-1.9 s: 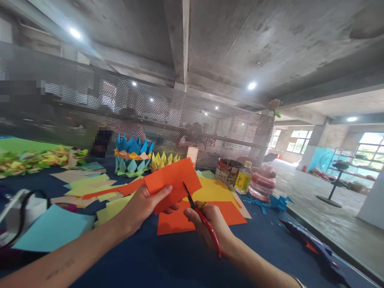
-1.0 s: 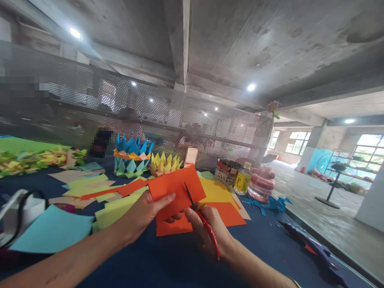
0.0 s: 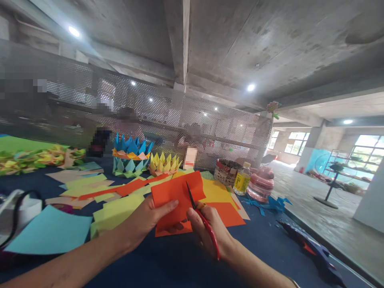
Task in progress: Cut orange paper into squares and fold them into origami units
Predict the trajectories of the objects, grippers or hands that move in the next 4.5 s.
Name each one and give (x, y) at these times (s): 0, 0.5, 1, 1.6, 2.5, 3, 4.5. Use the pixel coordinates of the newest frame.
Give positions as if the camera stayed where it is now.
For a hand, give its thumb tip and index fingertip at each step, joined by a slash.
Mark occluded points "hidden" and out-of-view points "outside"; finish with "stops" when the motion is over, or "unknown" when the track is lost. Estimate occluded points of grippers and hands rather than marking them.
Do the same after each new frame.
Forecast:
red and yellow scissors: (201, 218) (201, 216) (204, 214) (204, 214) (205, 214) (214, 200) hidden
orange paper square template: (170, 202) (169, 203) (172, 207) (173, 206) (175, 213) (170, 201) (181, 230)
small orange paper piece: (177, 198) (176, 200) (177, 204) (177, 205) (179, 213) (173, 202) (175, 229)
left hand: (183, 199)/(187, 203) (183, 199)/(187, 203) (185, 204)/(189, 212) (187, 205)/(190, 212) (189, 210)/(189, 212) (182, 199)/(182, 208) (191, 226)/(188, 236)
right hand: (184, 209)/(197, 229) (186, 206)/(192, 222) (189, 205)/(192, 225) (186, 209)/(195, 227) (190, 203)/(192, 220) (200, 191)/(205, 203) unknown

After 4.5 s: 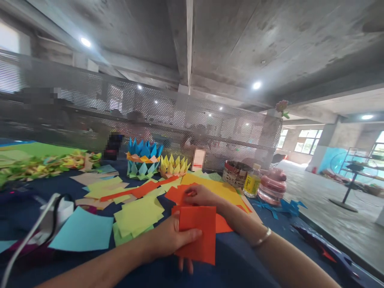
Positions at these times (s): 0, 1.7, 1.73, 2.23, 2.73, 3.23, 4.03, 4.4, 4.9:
orange paper square template: (197, 234) hidden hidden (181, 204) (177, 202) (182, 219) (170, 188) (174, 189) (174, 189)
small orange paper piece: (197, 234) (196, 192) (196, 193) (200, 194) stops
long orange paper strip: (221, 222) (221, 222) (221, 222) (221, 222) (221, 222) (221, 222) (216, 214) (229, 210) (234, 197)

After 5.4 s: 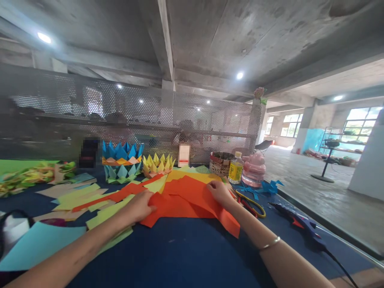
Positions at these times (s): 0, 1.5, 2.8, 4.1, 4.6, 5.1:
long orange paper strip: (203, 198) (194, 201) (188, 203) (186, 202) (190, 207) (195, 207)
right hand: (205, 186)/(207, 184) (199, 184)/(196, 187) (197, 186)/(194, 188) (197, 184)/(195, 187) (182, 194)/(182, 193) (181, 198)/(180, 204)

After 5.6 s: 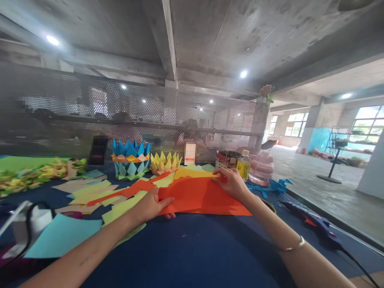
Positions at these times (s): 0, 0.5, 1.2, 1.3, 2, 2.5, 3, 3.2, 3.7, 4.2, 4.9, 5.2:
red and yellow scissors: (264, 203) (264, 203) (230, 177) (218, 174) (186, 199) stops
orange paper square template: (172, 198) (168, 193) (163, 185) (161, 184) (155, 177) (161, 183) (161, 184) (161, 184) (162, 184) (162, 184) (166, 189) (166, 189)
long orange paper strip: (203, 196) (195, 187) (183, 173) (182, 171) (180, 158) (188, 162) (190, 163) (190, 163) (190, 163) (189, 163) (182, 179) (181, 179)
right hand: (212, 179)/(213, 176) (233, 173)/(233, 172) (228, 182)/(230, 174) (217, 177)/(219, 172) (186, 200)/(196, 203) (185, 202)/(193, 207) (186, 202)/(193, 208) (185, 201)/(196, 210) (185, 202)/(196, 209) (183, 205)/(197, 208) stops

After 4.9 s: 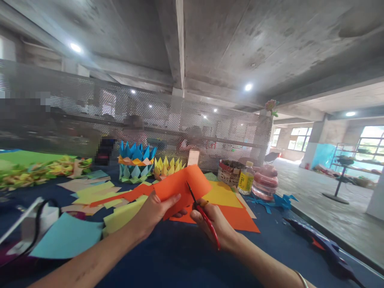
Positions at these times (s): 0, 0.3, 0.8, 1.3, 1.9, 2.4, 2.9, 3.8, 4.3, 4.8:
red and yellow scissors: (201, 212) (201, 211) (200, 211) (203, 211) (204, 212) (206, 211) (206, 212) (207, 211) (209, 209) (232, 189)
orange paper square template: (171, 196) (171, 196) (171, 196) (174, 200) (175, 200) (178, 203) (179, 203) (180, 206) (182, 208) (174, 201)
long orange paper strip: (187, 187) (186, 187) (185, 188) (191, 189) (195, 188) (198, 189) (199, 191) (198, 195) (199, 223) (199, 223)
orange paper square: hidden hidden hidden hidden hidden hidden hidden hidden (184, 209) (177, 200)
left hand: (188, 193)/(185, 197) (187, 193)/(184, 199) (187, 193)/(185, 195) (190, 200)/(189, 201) (190, 198)/(190, 203) (192, 203)/(192, 207) (192, 203)/(191, 207) (194, 205)/(196, 206) (196, 209)/(195, 210) (190, 201)/(185, 206)
right hand: (187, 214)/(198, 219) (185, 213)/(198, 217) (185, 216)/(195, 217) (189, 213)/(194, 214) (189, 213)/(191, 213) (194, 210)/(193, 213) (190, 212)/(199, 217) (191, 209)/(202, 217) (193, 206)/(203, 218) (219, 180)/(220, 188)

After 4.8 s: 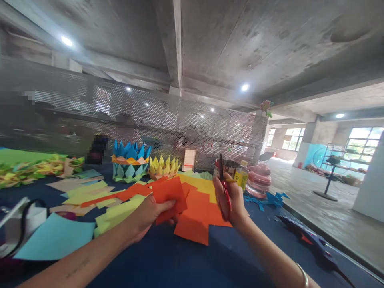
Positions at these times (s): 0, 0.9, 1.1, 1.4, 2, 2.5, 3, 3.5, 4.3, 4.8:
red and yellow scissors: (224, 186) (227, 208) stops
orange paper square template: (169, 199) (167, 199) (162, 188) (158, 185) (163, 189) (165, 187) (169, 196) (173, 195) stops
long orange paper strip: (195, 216) (195, 216) (195, 216) (195, 216) (187, 215) (181, 182) (180, 186) (190, 188) (187, 190) (186, 187)
orange paper square: (170, 198) (178, 197) (186, 183) (180, 183) (180, 189) hidden hidden hidden hidden hidden
left hand: (184, 200)/(179, 204) (180, 193)/(176, 198) (166, 188)/(168, 189) (158, 186)/(161, 188) (168, 189)/(167, 193) (170, 186)/(169, 186) (175, 194)/(172, 183) (174, 191)/(165, 171) (176, 189)/(175, 184) (176, 191)/(174, 185)
right hand: (213, 178)/(214, 186) (188, 201)/(192, 209) (196, 188)/(195, 194) (187, 184)/(189, 182) (200, 205)/(204, 197) (206, 176)/(208, 180) (194, 183)/(192, 190) (184, 195)/(186, 199) stops

